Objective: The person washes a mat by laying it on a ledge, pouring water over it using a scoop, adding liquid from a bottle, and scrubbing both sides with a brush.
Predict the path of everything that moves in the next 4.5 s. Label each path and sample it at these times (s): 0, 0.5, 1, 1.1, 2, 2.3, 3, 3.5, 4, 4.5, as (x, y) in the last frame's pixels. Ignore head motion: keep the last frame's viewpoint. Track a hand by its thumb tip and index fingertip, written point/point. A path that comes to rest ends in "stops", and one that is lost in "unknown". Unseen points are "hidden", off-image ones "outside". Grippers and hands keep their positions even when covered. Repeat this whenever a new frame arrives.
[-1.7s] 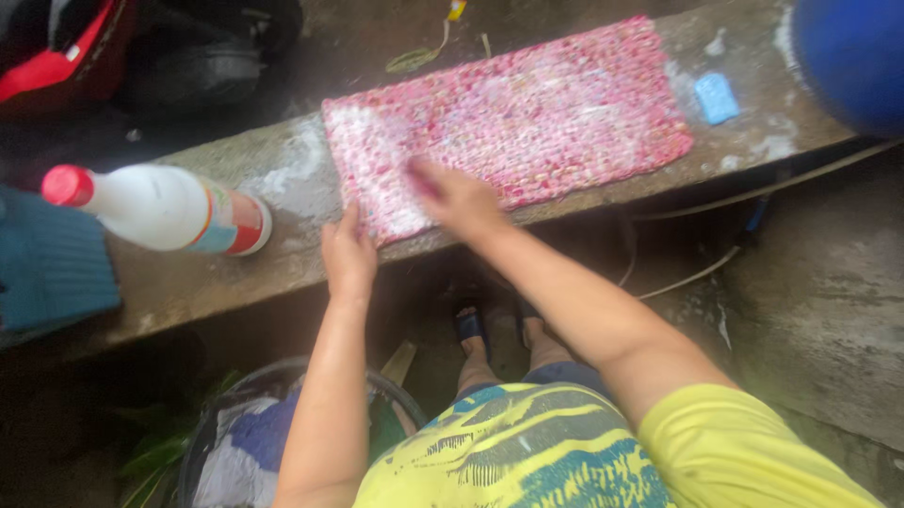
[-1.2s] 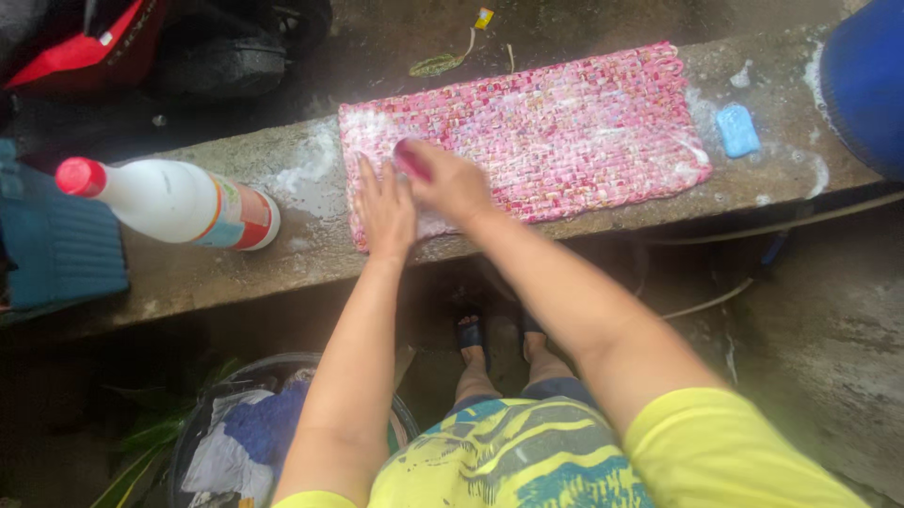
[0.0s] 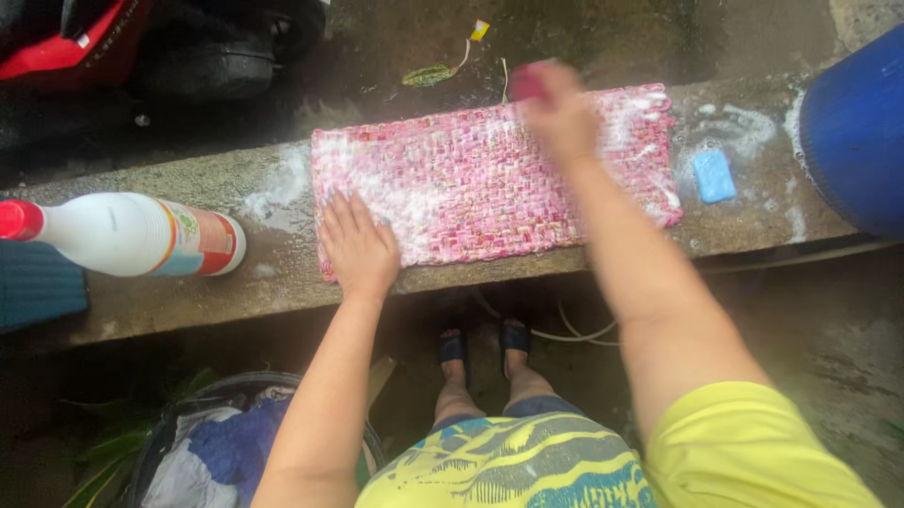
dark red scrub brush: (533, 86) (623, 139) (614, 167) (614, 80) (622, 183) (611, 66) (558, 200) (514, 199) (435, 223) (377, 221)
left hand: (381, 221)/(350, 189) (601, 206)/(585, 157) (593, 211)/(568, 154) (594, 213)/(570, 155) (597, 212)/(564, 153) (595, 214)/(562, 156) (531, 225)/(532, 210) (496, 226)/(495, 221) (369, 237)/(347, 220) (366, 233)/(357, 223)
right hand: (523, 101)/(529, 73) (613, 147)/(631, 123) (604, 177)/(609, 146) (598, 106)/(614, 77) (615, 193)/(622, 159) (595, 92)/(612, 67) (563, 193)/(557, 160) (515, 197)/(509, 166) (439, 220)/(430, 193) (383, 221)/(367, 193)

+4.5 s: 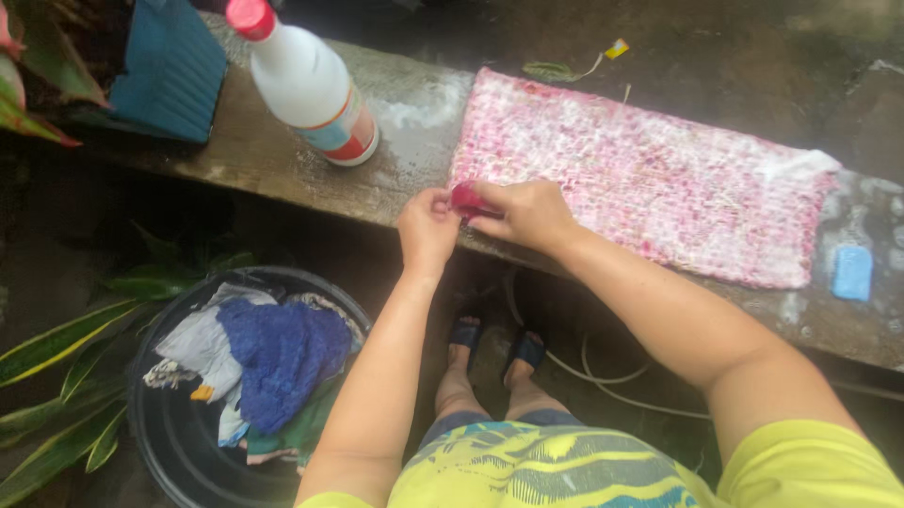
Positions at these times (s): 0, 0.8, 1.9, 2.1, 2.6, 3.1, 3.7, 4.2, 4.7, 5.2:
pink woven mat: (638, 181) (638, 181) (648, 183) (646, 176) (648, 186) (644, 187) (652, 191) (650, 182) (630, 170) (638, 161)
dark red scrub brush: (476, 200) (479, 50) (782, 215) (466, 171) (485, 132) (618, 132) (494, 174) (530, 161) (454, 171) (452, 155)
left hand: (451, 207)/(445, 192) (446, 210)/(433, 193) (455, 201)/(449, 178) (447, 205)/(450, 176) (448, 209)/(452, 183) (450, 210)/(450, 188) (454, 211)/(452, 190) (455, 214)/(448, 206) (451, 209)/(440, 210) (445, 205)/(436, 204)
right hand: (482, 203)/(478, 169) (465, 58)/(483, 30) (727, 191)/(749, 176) (504, 178)/(516, 152) (515, 127)/(524, 109) (609, 138)/(607, 141) (522, 179)/(535, 151) (528, 183)/(535, 157) (452, 178)/(448, 144) (463, 165)/(473, 127)

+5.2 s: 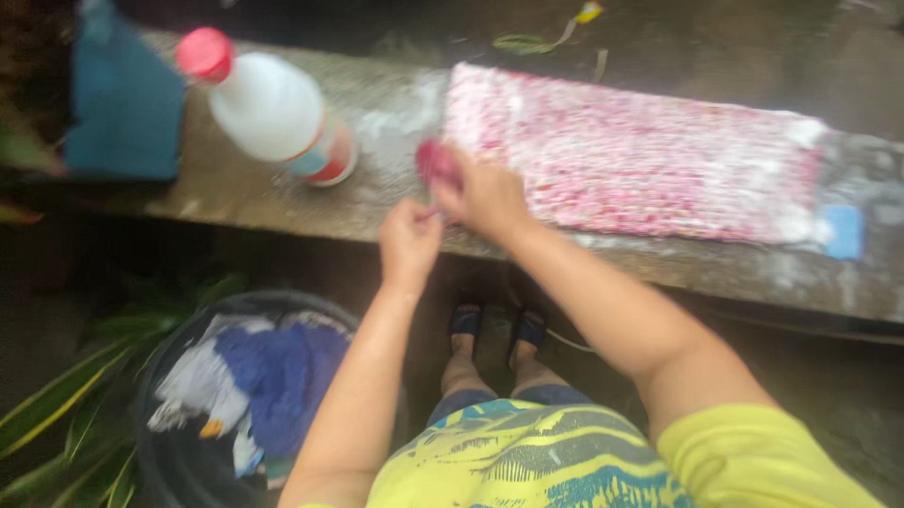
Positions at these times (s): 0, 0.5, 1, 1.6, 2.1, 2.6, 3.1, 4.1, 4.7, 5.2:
pink woven mat: (630, 157) (649, 170) (633, 149) (641, 176) (655, 202) (635, 194) stops
dark red scrub brush: (436, 165) (557, 154) (785, 161) (812, 196) (774, 225) (801, 154) (499, 64) (767, 127) (680, 124) (751, 214)
left hand: (436, 216)/(427, 217) (439, 219)/(427, 212) (455, 168)/(420, 149) (443, 186)/(430, 154) (468, 244)/(443, 210) (451, 208)/(457, 187) (440, 211)/(440, 196) (485, 223)/(464, 178) (479, 216)/(464, 175) (468, 198)/(440, 155)
right hand: (450, 174)/(454, 133) (569, 165)/(569, 152) (771, 154)/(808, 158) (807, 198)/(813, 211) (739, 223)/(794, 204) (748, 157)/(793, 123) (480, 95)/(494, 56) (719, 133)/(748, 100) (671, 129)/(688, 113) (736, 206)/(795, 223)

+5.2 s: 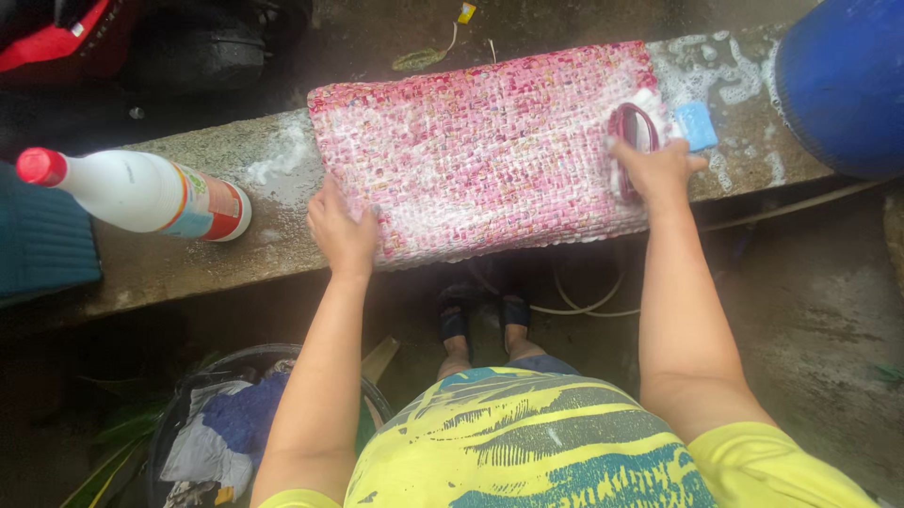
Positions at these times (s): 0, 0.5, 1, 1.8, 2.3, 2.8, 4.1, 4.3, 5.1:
dark red scrub brush: (633, 145) (653, 144) (582, 137) (477, 129) (435, 118) (441, 166) (626, 75) (605, 197) (595, 46)
left hand: (370, 209)/(332, 180) (336, 202)/(326, 195) (361, 215)/(348, 189) (359, 217)/(345, 189) (357, 225)/(340, 189) (365, 220)/(344, 188) (569, 233)/(550, 184) (584, 222)/(553, 166) (592, 229)/(557, 168)
right hand: (613, 143)/(677, 141) (640, 153)/(665, 159) (557, 156)/(587, 133) (481, 148)/(481, 115) (443, 136)/(448, 106) (457, 178)/(455, 147) (603, 94)/(624, 71) (591, 195)/(602, 169) (580, 72)/(598, 47)

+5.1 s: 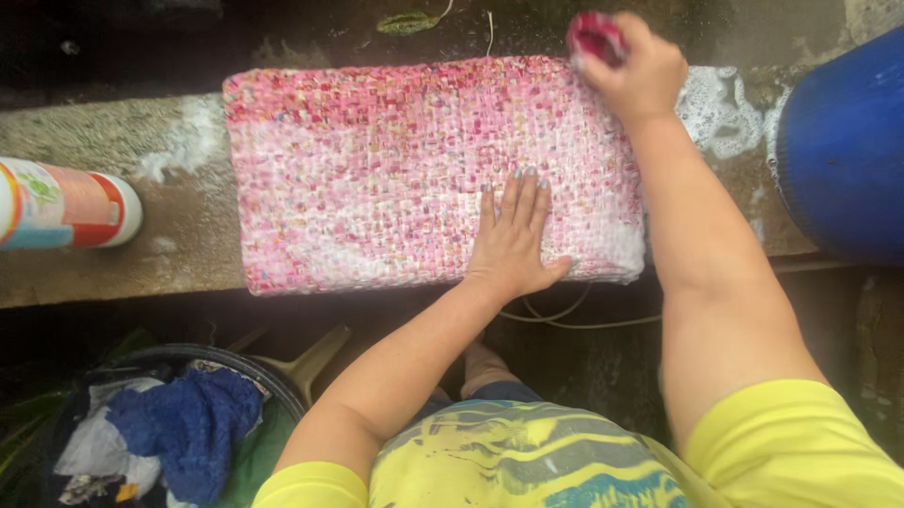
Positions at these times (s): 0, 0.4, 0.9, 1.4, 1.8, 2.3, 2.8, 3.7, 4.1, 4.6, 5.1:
pink woven mat: (435, 176) (435, 176) (435, 176) (435, 176) (435, 176) (435, 176) (435, 176) (466, 153) (471, 164) (479, 165) (458, 185)
dark red scrub brush: (599, 41) (450, 224) (282, 241) (153, 252) (153, 299) (207, 267) (290, 166) (662, 183) (689, 207) (601, 153) (577, 177)
left hand: (566, 259)/(536, 183) (421, 247)/(411, 224) (315, 266)/(273, 253) (307, 264)/(301, 268) (304, 263)/(303, 267) (287, 243)/(274, 239) (321, 203)/(309, 175) (309, 179)/(285, 148) (285, 174)/(290, 144) (390, 188)/(363, 143) (429, 189)/(425, 152)
right hand: (578, 71)/(602, 42) (469, 217)/(475, 193) (355, 221)/(355, 201) (276, 214)/(267, 191) (282, 256)/(270, 221) (315, 231)/(306, 191) (363, 161)/(357, 124) (653, 157)/(692, 164) (683, 165)/(682, 174) (573, 148)/(620, 117) outside

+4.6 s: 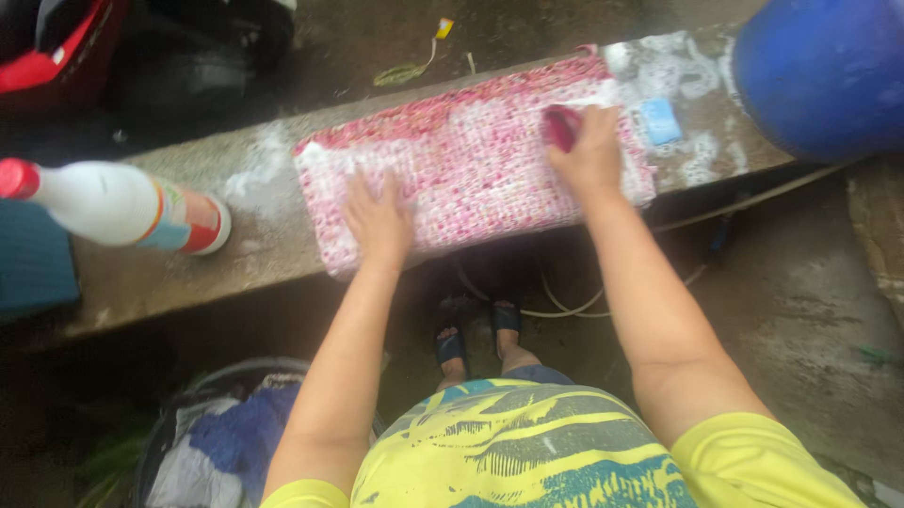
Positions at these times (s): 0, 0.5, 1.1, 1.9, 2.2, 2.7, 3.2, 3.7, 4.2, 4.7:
pink woven mat: (473, 162) (460, 179) stops
dark red scrub brush: (561, 131) (546, 153) stops
pink plastic water scoop: hidden outside outside outside outside outside (452, 21) (556, 2) (862, 7) outside
left hand: (404, 203)/(378, 169) (436, 200)/(429, 170) (534, 172)/(530, 143) (577, 176)/(576, 149) (587, 160)/(581, 136) (489, 108)/(488, 127) (453, 111)/(460, 104) (556, 77)/(550, 97) (822, 25)/(823, 25) (593, 134)/(614, 103)
right hand: (548, 146)/(580, 115) outside outside (872, 50)/(871, 53) outside (519, 51)/(529, 39) (450, 93)/(457, 65) (570, 79)/(589, 68) outside (611, 138)/(646, 121)

